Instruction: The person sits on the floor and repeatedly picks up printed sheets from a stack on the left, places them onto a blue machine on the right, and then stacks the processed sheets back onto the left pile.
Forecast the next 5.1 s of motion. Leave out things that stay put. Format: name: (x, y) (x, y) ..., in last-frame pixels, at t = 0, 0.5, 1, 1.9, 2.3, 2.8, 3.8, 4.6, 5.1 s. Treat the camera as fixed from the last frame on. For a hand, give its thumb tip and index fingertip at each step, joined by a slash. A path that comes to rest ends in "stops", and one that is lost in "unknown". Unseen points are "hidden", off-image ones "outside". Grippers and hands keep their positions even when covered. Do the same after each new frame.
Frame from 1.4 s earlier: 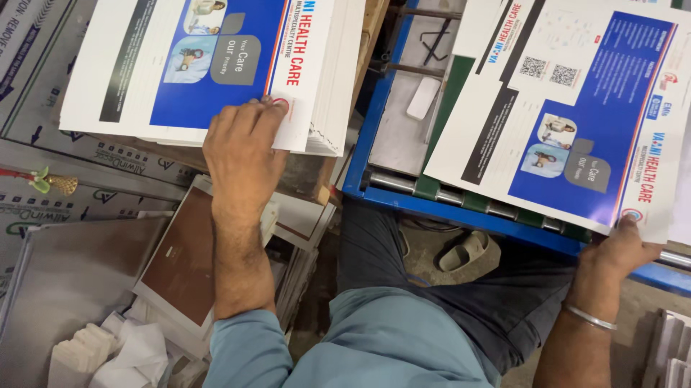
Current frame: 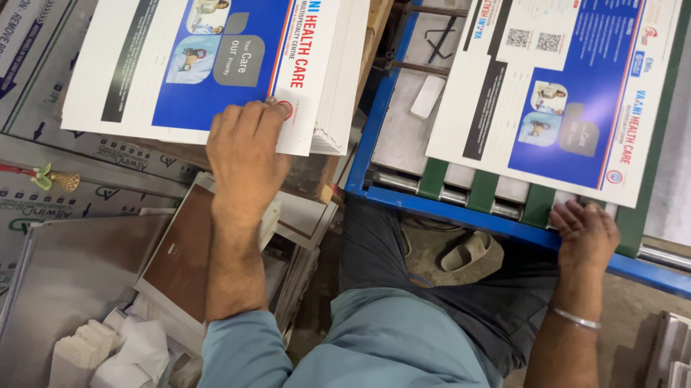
printed health care sheet: (203, 56) (264, 65) (467, 91) (542, 160) (553, 109) (560, 75) (560, 75) (560, 75) hidden
printed health care sheet: hidden (101, 61) (101, 61) (207, 53) (202, 54) (202, 58) (507, 99) (546, 155) (555, 107)
printed health care sheet: hidden hidden hidden hidden hidden hidden (190, 53) (205, 47) (201, 50)
left hand: (279, 139)/(286, 106) (347, 170)/(356, 131) (353, 178)/(337, 128) (264, 129)/(274, 106) (267, 126)/(276, 108) (268, 145)/(275, 110) (314, 129)/(288, 85) (271, 125)/(281, 101) (280, 124)/(284, 100)
right hand: (593, 206)/(588, 200) (492, 202)/(478, 177) (565, 182)/(579, 161) (604, 275)/(618, 258) (624, 209)/(637, 202) (573, 207)/(565, 202) (600, 200)/(618, 182) (603, 271)/(618, 256) (619, 201)/(629, 191)

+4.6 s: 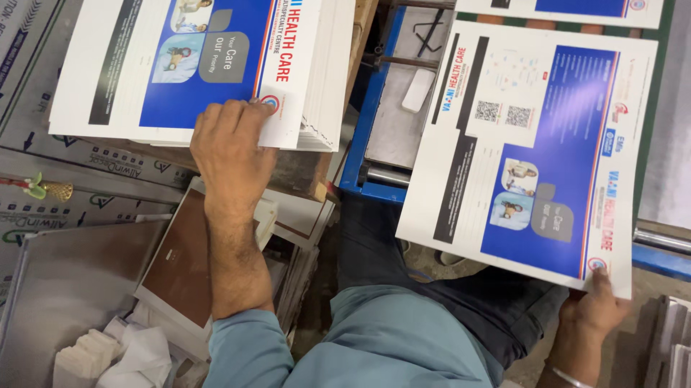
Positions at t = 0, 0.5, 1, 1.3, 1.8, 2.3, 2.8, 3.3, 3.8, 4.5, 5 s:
printed health care sheet: (534, 156) (542, 108) (559, 73) (559, 73) (559, 73) (559, 73) (559, 73) hidden hidden hidden hidden
printed health care sheet: (189, 54) (182, 58) (172, 57) (239, 66) (439, 103) (547, 131) (532, 147) (532, 100) (551, 66) stops
printed health care sheet: hidden hidden hidden (79, 62) (79, 62) (186, 57) (190, 55) (183, 61) (161, 61) (440, 103) (538, 128)
left hand: (260, 131)/(269, 106) (269, 129)/(272, 105) (239, 115)/(238, 79) (317, 143)/(325, 100) (367, 202)/(354, 144) (274, 124)/(269, 100) (261, 128)/(266, 102) (267, 128)/(268, 106) (233, 92)/(229, 70) (337, 168)/(314, 116) (275, 129)/(266, 100)
right hand: (597, 265)/(611, 250) (611, 195)/(620, 185) (557, 200)/(549, 194) (498, 188)/(485, 170) (553, 174)/(567, 148) (627, 234)/(640, 223) (600, 252)/(616, 238) (590, 196)/(591, 187) (545, 193)/(534, 183) (557, 167)/(571, 143) (624, 230)/(637, 215)

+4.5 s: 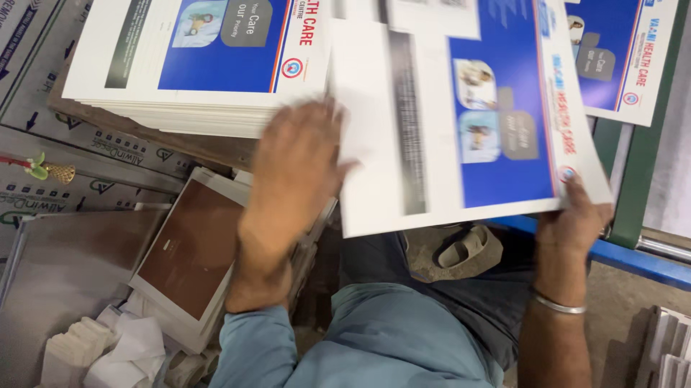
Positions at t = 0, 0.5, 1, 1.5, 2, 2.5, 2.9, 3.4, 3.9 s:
printed health care sheet: (464, 102) (556, 134) (546, 158) (553, 108) (570, 65) stops
printed health care sheet: (200, 38) (211, 41) (222, 37) (211, 42) (196, 45) (345, 90) (509, 96) (546, 164) (547, 142)
printed health care sheet: hidden hidden hidden hidden hidden (135, 46) (135, 46) (218, 36) (215, 37)
left hand: (357, 162)/(340, 109) (297, 121)/(291, 92) (292, 117)/(290, 97) (292, 120)/(291, 100) (251, 85)/(250, 60) (447, 239)/(453, 179) (335, 143)/(312, 86) (286, 109)/(287, 92) (284, 110)/(288, 95)
right hand: (570, 174)/(584, 151) (632, 241)/(645, 227) (604, 272)/(617, 259) (621, 210)/(630, 207) (557, 208)/(548, 200) (479, 175)/(474, 152) (593, 195)/(609, 175) (613, 271)/(623, 259) (611, 251)/(623, 239)

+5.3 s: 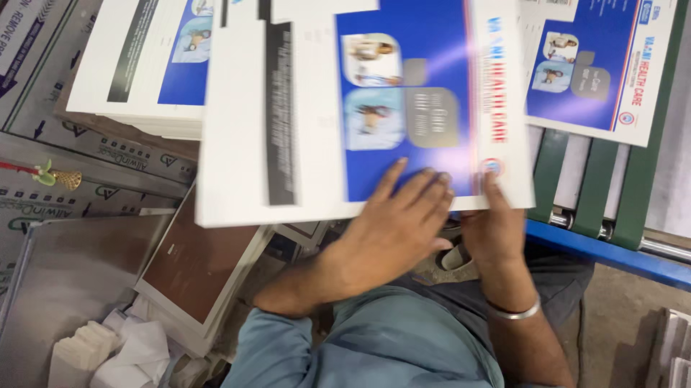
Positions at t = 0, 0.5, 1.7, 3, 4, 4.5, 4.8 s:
printed health care sheet: (367, 92) (554, 117) (549, 115) (637, 61) (637, 61) hidden hidden
printed health care sheet: (146, 52) (201, 46) (208, 56) (502, 99) (540, 137) (540, 106) (557, 71)
left hand: (444, 244)/(446, 190) (289, 125)/(282, 83) (282, 127)/(291, 103) (361, 186)/(347, 135) (293, 115)/(296, 93) (301, 116)/(298, 97) (282, 141)/(285, 98)
right hand: (491, 174)/(493, 153) (626, 208)/(639, 197) (611, 207)/(619, 198) (594, 202)/(610, 183) (610, 262)/(625, 246) (602, 222)/(593, 215) (571, 238)/(561, 229)

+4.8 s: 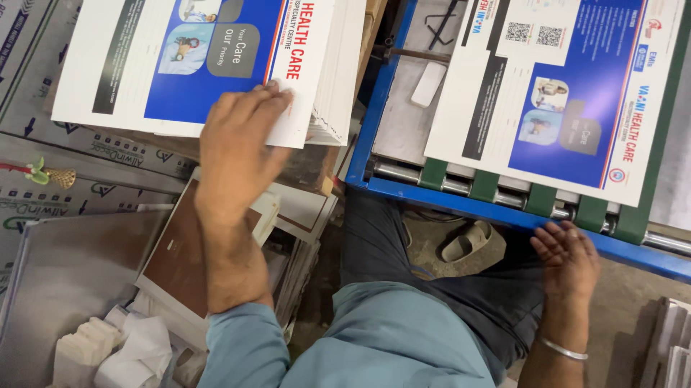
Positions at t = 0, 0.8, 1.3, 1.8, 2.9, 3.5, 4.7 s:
printed health care sheet: (194, 52) (344, 87) (544, 105) (542, 154) (581, 53) (581, 53) hidden
printed health care sheet: hidden (126, 54) (126, 54) (209, 41) (228, 16) (196, 20) (541, 139)
left hand: (277, 141)/(279, 96) (431, 209)/(436, 171) (306, 107)/(285, 72) (294, 115)/(290, 88) (293, 120)/(289, 96) (240, 66)/(240, 44) (300, 104)/(298, 81)
right hand: (575, 232)/(564, 223) (464, 204)/(459, 166) (638, 202)/(643, 192) (591, 259)/(609, 247) (580, 218)/(573, 212) (530, 196)/(518, 185) (596, 247)/(612, 233)

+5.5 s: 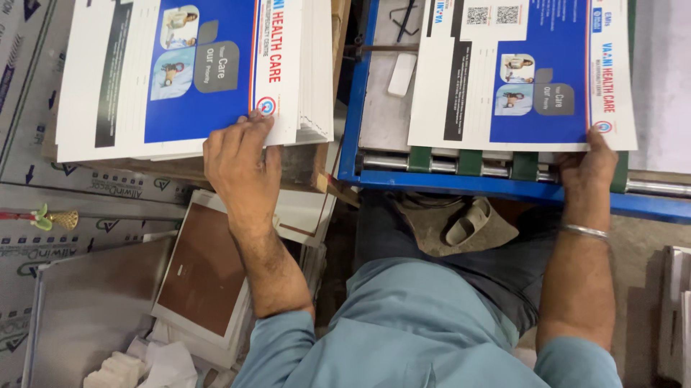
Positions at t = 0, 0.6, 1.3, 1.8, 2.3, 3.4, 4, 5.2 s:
printed health care sheet: (524, 59) (520, 33) (520, 33) hidden hidden hidden hidden hidden
printed health care sheet: (181, 63) (170, 63) (474, 55) (522, 100) (521, 78) (551, 35) (551, 35) hidden
printed health care sheet: hidden hidden (190, 33) (171, 64) (179, 68) (176, 62) (363, 102) (514, 72)
printed health care sheet: hidden hidden hidden hidden hidden hidden (132, 73) (171, 68)
left hand: (272, 145)/(268, 120) (267, 146)/(259, 121) (406, 179)/(389, 131) (270, 129)/(253, 99) (262, 122)/(252, 104) (246, 123)/(243, 89) (396, 241)/(383, 189) (245, 140)/(244, 123)
right hand: (595, 127)/(589, 116) (572, 107)/(567, 105) (538, 114)/(551, 93) (596, 201)/(615, 188) (594, 171)/(607, 158) (502, 192)/(491, 181) (501, 158)/(502, 139) (596, 162)/(605, 160)

